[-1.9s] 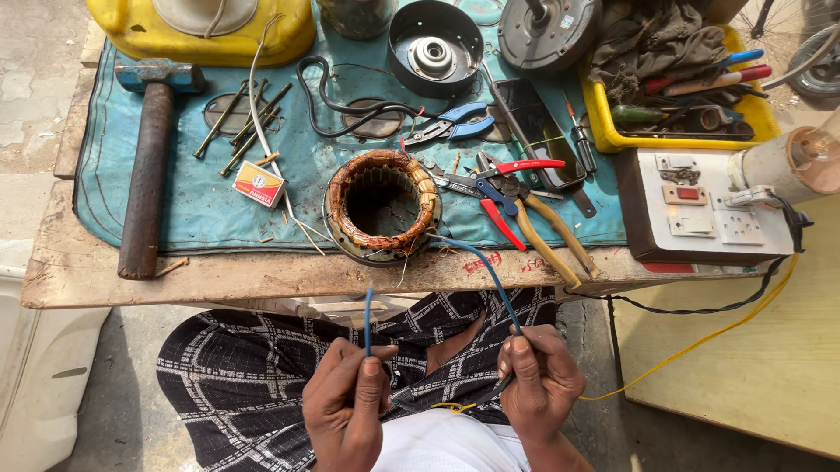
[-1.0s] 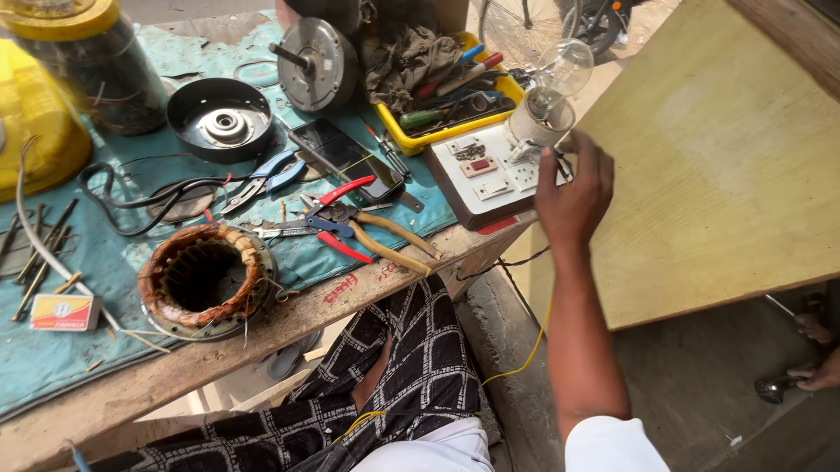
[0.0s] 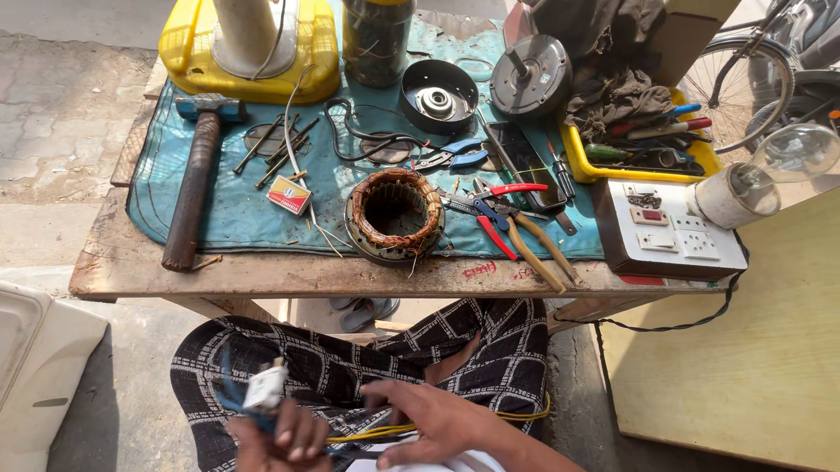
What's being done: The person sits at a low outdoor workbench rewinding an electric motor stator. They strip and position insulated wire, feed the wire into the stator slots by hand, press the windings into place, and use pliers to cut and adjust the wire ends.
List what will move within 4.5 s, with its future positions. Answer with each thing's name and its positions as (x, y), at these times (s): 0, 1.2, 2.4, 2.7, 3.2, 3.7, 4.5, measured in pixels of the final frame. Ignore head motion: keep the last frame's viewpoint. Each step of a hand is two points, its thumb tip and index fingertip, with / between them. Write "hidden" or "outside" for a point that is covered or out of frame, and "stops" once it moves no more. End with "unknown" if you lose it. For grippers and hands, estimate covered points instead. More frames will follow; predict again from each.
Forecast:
copper-wound motor stator: (394, 214) (394, 214) (382, 214) (375, 222) (387, 234) (387, 223) (389, 213)
yellow-handled pliers: (528, 237) (528, 237) (528, 237) (528, 237) (528, 237) (522, 231) (474, 190)
yellow test lead with blue probes and white plug: (420, 427) (459, 384) stops
left hand: (217, 420)/(271, 383) (150, 417)/(118, 420) (420, 255)/(388, 258) (393, 269)/(377, 264) (350, 275)/(368, 272) (368, 274)/(382, 266) (309, 330)/(294, 309)
right hand: (384, 462)/(372, 398) (518, 432)/(524, 394) (455, 387)/(457, 368) (457, 389)/(459, 370) (457, 379)/(458, 363) (513, 260)/(519, 238) (475, 218)/(493, 184)

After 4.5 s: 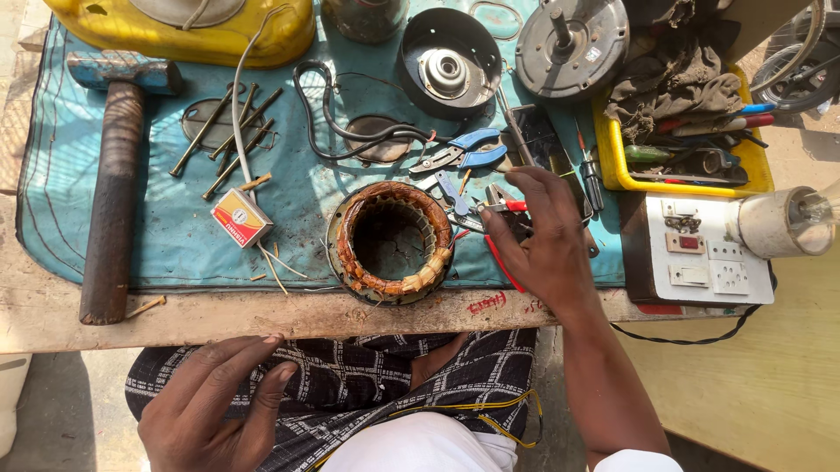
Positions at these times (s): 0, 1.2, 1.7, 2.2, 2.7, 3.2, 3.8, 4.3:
red-handled wire cutters: (505, 229) (521, 363) (593, 353) (509, 308) (516, 302) (563, 260) (541, 239) (482, 170)
left hand: (287, 365)/(268, 343) (487, 379)/(493, 321) (467, 410)/(432, 343) (400, 307)/(393, 251) (400, 302)/(383, 278) (401, 347)/(394, 331) (435, 343)/(445, 333) (396, 285)/(387, 285)
right hand: (486, 222)/(512, 181) (518, 398)/(585, 310) (655, 386)/(655, 344) (573, 337)/(567, 270) (580, 342)/(588, 263) (585, 263)/(631, 188) (544, 225)/(572, 161) (438, 176)/(499, 121)

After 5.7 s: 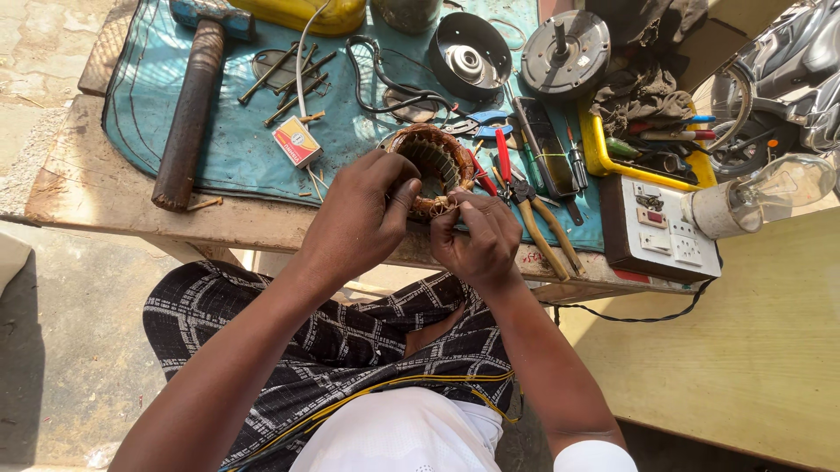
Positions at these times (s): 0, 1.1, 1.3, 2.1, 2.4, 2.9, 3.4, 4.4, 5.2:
left hand: (414, 183)/(410, 180) (423, 234)/(431, 205) (419, 237)/(425, 214) (441, 247)/(423, 228) (434, 249)/(428, 235) (435, 296)/(403, 300) (440, 297)/(427, 290) (443, 251)/(438, 235) (452, 253)/(440, 217)
right hand: (452, 203)/(471, 199) (459, 206)/(471, 193) (448, 187)/(444, 175) (445, 230)/(437, 210) (438, 223)/(443, 212) (437, 216)/(440, 201) (438, 215)/(439, 202) (451, 194)/(462, 191) (444, 194)/(463, 192)

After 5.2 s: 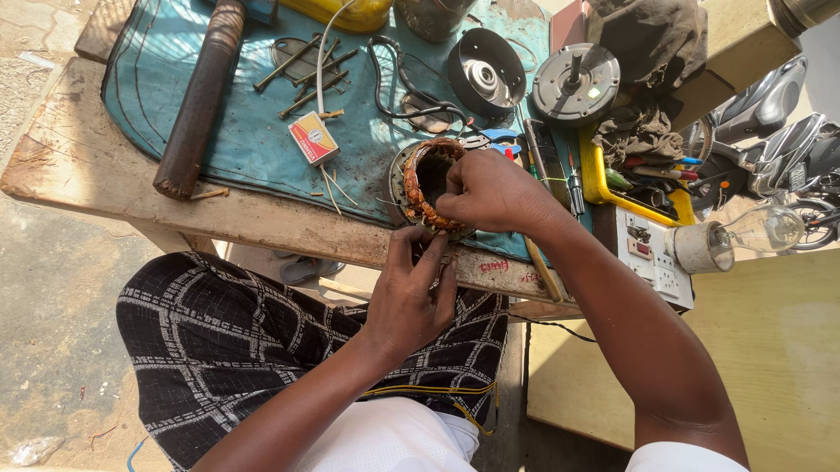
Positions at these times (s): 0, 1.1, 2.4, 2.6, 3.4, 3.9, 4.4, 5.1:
copper-wound motor stator: (434, 187) (439, 187) (447, 188) (443, 188) (466, 213) (467, 217) stops
left hand: (451, 267)/(444, 230) (451, 277)/(443, 229) (448, 280)/(442, 271) (419, 266)/(408, 248) (498, 261)/(460, 165) (494, 267)/(460, 176) (495, 267)/(463, 177) (498, 271)/(467, 180)
right hand: (447, 206)/(464, 205) (491, 196)/(498, 203) (487, 182)/(504, 182) (439, 212)/(455, 191) (512, 213)/(498, 195) (499, 201)/(498, 191) (496, 211)/(517, 187) (502, 218)/(519, 187)

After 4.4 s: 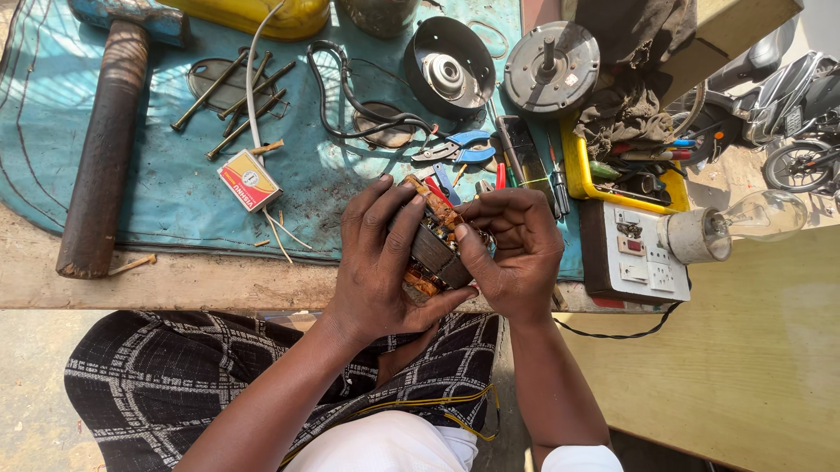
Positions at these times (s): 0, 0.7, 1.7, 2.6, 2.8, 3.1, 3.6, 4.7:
copper-wound motor stator: (437, 241) (439, 242) (440, 244) (441, 246) (440, 244) (439, 241) (436, 242) (418, 238)
right hand: (465, 228)/(486, 199) (472, 235)/(488, 200) (488, 231)/(514, 192) (493, 226)/(518, 185) (492, 225)/(517, 185) (500, 220)/(523, 186) (499, 224)/(517, 195) (452, 283)/(448, 227)

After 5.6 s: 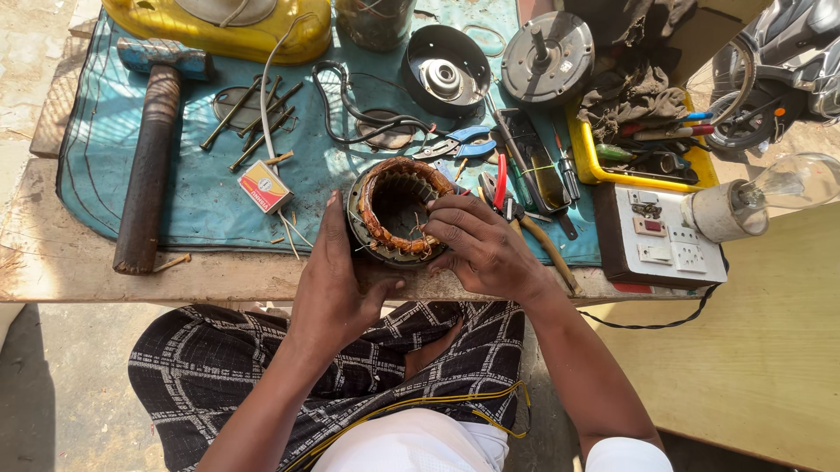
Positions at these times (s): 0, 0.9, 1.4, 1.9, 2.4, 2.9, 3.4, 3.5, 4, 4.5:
copper-wound motor stator: (399, 212) (412, 207) (417, 206) (417, 206) (417, 207) stops
left hand: (398, 282)/(330, 194) (418, 272)/(361, 169) stops
right hand: (438, 261)/(424, 228) (414, 251)/(422, 253) (444, 228)/(454, 208) (417, 254)/(425, 232) (422, 245)/(420, 235) (427, 231)/(424, 231) (421, 231)/(423, 235) (424, 222)/(425, 226) (434, 255)/(434, 234) (453, 252)/(455, 237)

